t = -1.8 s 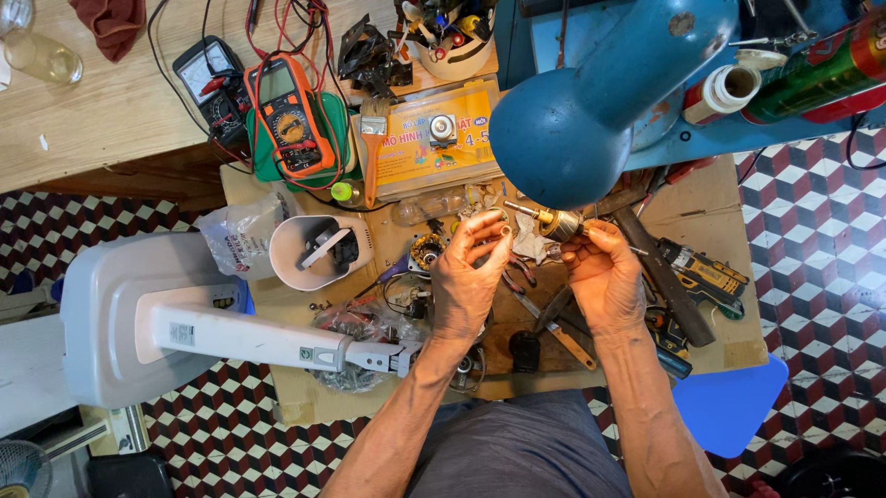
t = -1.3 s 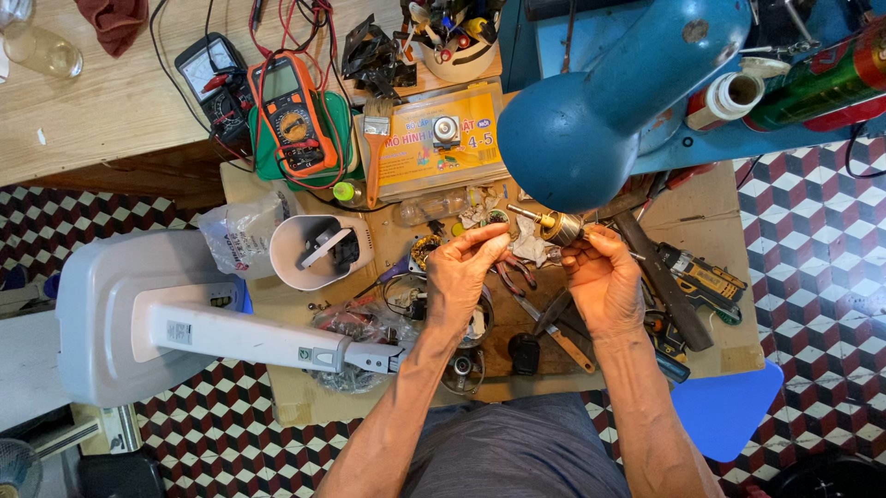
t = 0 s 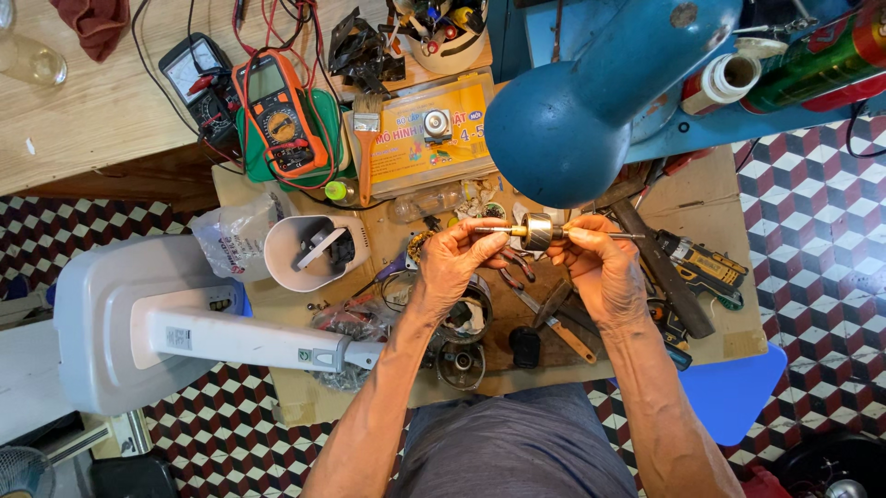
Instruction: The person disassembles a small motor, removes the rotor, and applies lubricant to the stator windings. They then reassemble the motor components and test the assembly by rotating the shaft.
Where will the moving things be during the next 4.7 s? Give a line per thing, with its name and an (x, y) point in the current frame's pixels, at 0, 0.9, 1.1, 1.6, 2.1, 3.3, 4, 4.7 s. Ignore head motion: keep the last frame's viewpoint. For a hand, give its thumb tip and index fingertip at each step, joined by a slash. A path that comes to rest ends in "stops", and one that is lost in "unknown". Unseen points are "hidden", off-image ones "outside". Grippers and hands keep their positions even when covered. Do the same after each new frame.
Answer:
metal motor rotor with shaft: (537, 232) (552, 232) (607, 241) (741, 248) (736, 220) (573, 221) (558, 224) (559, 228)
small dark washer: hidden hidden hidden (670, 135) (644, 173) (513, 208) (522, 219) hidden
left hand: (497, 238)/(505, 223) (488, 227)/(496, 217) (523, 222)/(527, 213) (669, 148)/(663, 137) (639, 174)/(629, 171) (506, 214)/(511, 213) (515, 225)/(522, 214) (530, 240)/(530, 221)
right hand: (583, 232)/(574, 227) (595, 237)/(588, 230) (652, 256)/(648, 249) (793, 268)/(786, 258) (787, 236)/(779, 227) (618, 229)/(611, 220) (599, 227)/(592, 221) (600, 231)/(593, 223)

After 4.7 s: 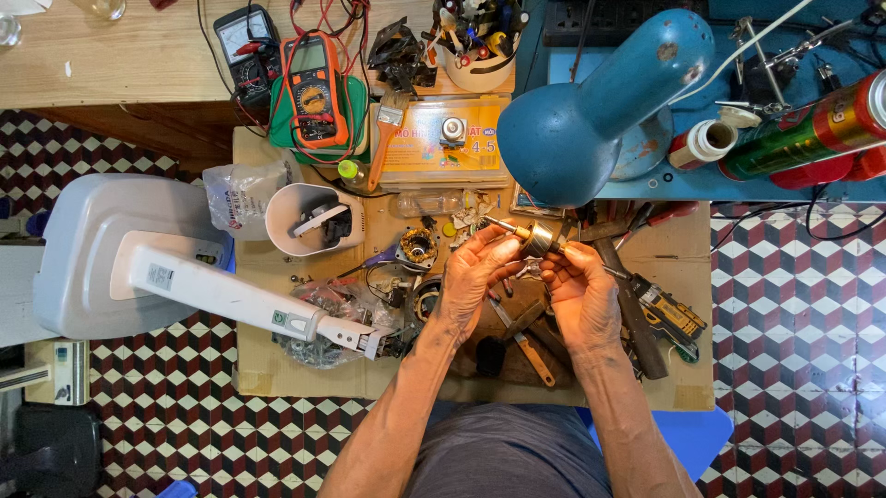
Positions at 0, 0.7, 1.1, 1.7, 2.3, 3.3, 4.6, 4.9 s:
metal motor rotor with shaft: (539, 241) (532, 242) (530, 242) (525, 242) (522, 243) (495, 252) (468, 240) (478, 243)
motor stator with copper windings and rear housing: (417, 248) (417, 248) (417, 248) (417, 248) (417, 248) (417, 248) (432, 241) (435, 242)
left hand: (509, 243)/(513, 229) (495, 238)/(502, 235) (493, 238)/(498, 235) (495, 244)/(500, 233) (426, 241)/(470, 233) (389, 268)/(389, 267) (415, 245)/(404, 243) (432, 257)/(420, 247)
right hand: (575, 252)/(571, 244) (571, 251)/(566, 245) (569, 250)/(564, 245) (565, 250)/(559, 244) (561, 250)/(556, 244) (526, 252)/(521, 249) (499, 236)/(493, 235) (510, 241)/(504, 242)

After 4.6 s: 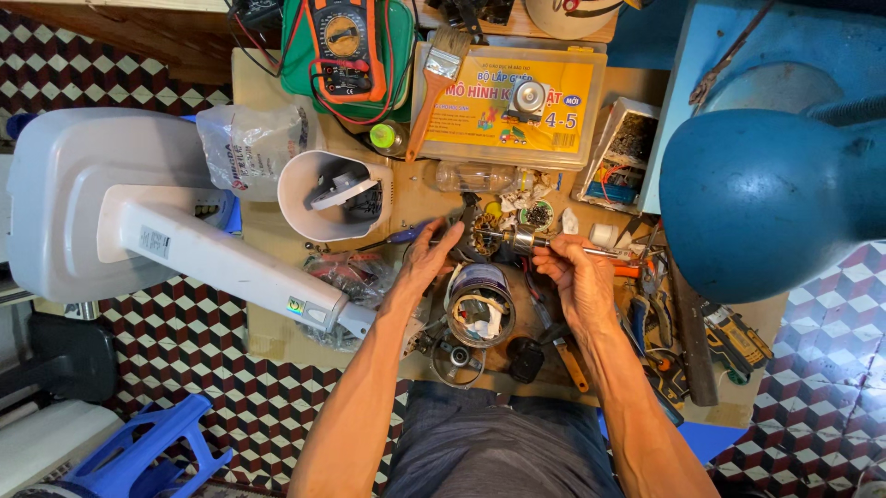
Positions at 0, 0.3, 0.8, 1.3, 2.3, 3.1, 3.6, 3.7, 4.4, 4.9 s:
metal motor rotor with shaft: (523, 241) (536, 248) (501, 244) (478, 247) (455, 247) (437, 262) (468, 290) (473, 293) (421, 306) (415, 286)
motor stator with copper windings and rear housing: (478, 231) (481, 231) (460, 238) (456, 242) (440, 250) (416, 278) (425, 329) (432, 333) (393, 344) (402, 330)
left hand: (458, 235)/(441, 220) (476, 249)/(458, 226) (440, 257)/(441, 235) (441, 264)/(435, 234) (435, 270)/(433, 237) (410, 295)/(422, 258) (439, 333)/(424, 278) (438, 332)/(427, 281) (415, 318)/(416, 266) (397, 280)/(417, 275)
right hand: (564, 243)/(555, 240) (576, 253)/(568, 250) (536, 247)/(527, 246) (496, 249)/(492, 251) (457, 251)/(458, 250) (495, 261)/(492, 257) (460, 257)/(448, 260) (468, 258)/(454, 257) (435, 274)/(437, 280) (527, 362)/(502, 364)

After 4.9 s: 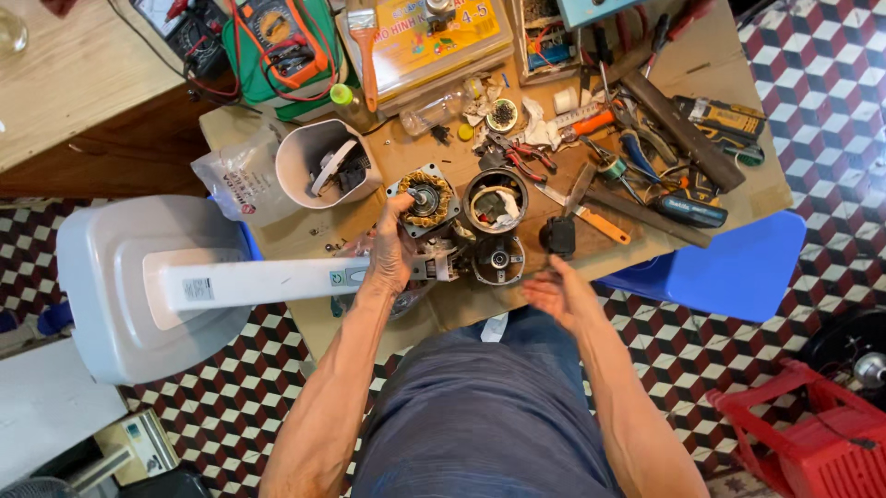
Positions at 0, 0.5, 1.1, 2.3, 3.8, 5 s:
metal motor rotor with shaft: (424, 199) (428, 212) (408, 207) (412, 239) hidden hidden
motor stator with copper windings and rear housing: (424, 201) (427, 210) (391, 199) (389, 221) (444, 229) (467, 233)
round metal motor end cap: (498, 259) (501, 257) (481, 270) (456, 263) (482, 248) (492, 242)
white fan stand with grey base: (208, 286) (208, 286) (189, 295) (172, 286) (186, 281) (185, 277)
left hand: (406, 195)/(422, 192) (410, 207)/(424, 203) (407, 212)/(369, 169) (415, 241)/(365, 198) (464, 249)/(445, 195) (462, 272)/(472, 215)
right hand: (558, 248)/(539, 268) (514, 241)/(488, 239) (507, 248)/(472, 250) (490, 228)/(463, 242) (493, 206)/(462, 214) (497, 202)/(461, 203)

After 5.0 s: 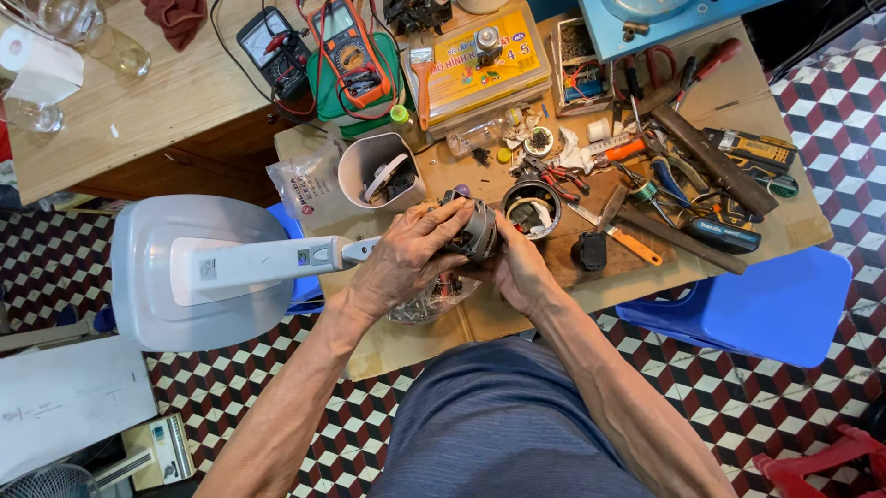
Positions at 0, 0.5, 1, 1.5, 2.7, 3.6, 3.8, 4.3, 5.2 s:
motor stator with copper windings and rear housing: (467, 228) (474, 230) (478, 236) (480, 235) (477, 241) (476, 219) (496, 217) (508, 234) (500, 237)
white fan stand with grey base: (221, 267) (230, 270) (243, 277) (241, 275) (205, 279) (205, 269) (212, 272) (222, 267) (218, 265)
left hand: (460, 266)/(470, 210) (468, 272)/(479, 207) (478, 271)/(493, 205) (488, 270)/(491, 203) (412, 291)/(394, 219) (403, 261)/(404, 221) (413, 256)/(420, 220) (430, 264)/(435, 233) (495, 276)/(486, 201)
right hand: (501, 214)/(469, 216) (502, 213)/(472, 217) (504, 215)/(475, 220) (504, 214)/(474, 222) (510, 218)/(488, 221) (516, 194)/(488, 196) (528, 197)/(503, 202) (538, 207)/(526, 208) (536, 211)/(521, 211)

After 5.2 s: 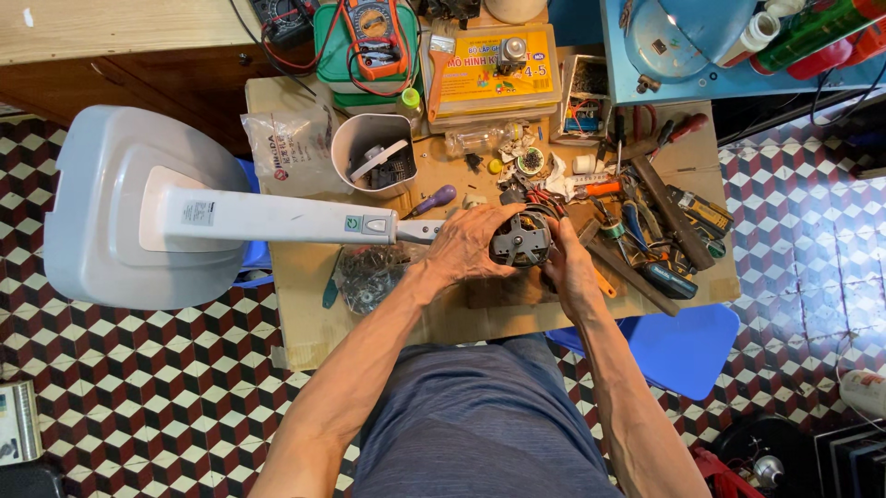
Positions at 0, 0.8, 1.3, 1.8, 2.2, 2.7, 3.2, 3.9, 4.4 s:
white fan stand with grey base: (210, 214) (211, 217) (226, 218) (246, 219) (253, 216) (253, 214) (259, 208) (251, 220) (235, 225)
left hand: (512, 276)/(521, 203) (509, 272)/(511, 205) (521, 285)/(490, 218) (549, 248)/(480, 229) (555, 245)/(480, 222) (547, 243)/(482, 216) (542, 247)/(487, 205) (517, 269)/(521, 192) (495, 278)/(535, 206)
right hand: (565, 222)/(539, 218) (545, 274)/(561, 218) (536, 274)/(541, 211) (524, 267)/(529, 210) (528, 271)/(532, 208) (524, 268)/(526, 208) (526, 269)/(526, 209) (526, 272)/(523, 211) (529, 276)/(529, 214)

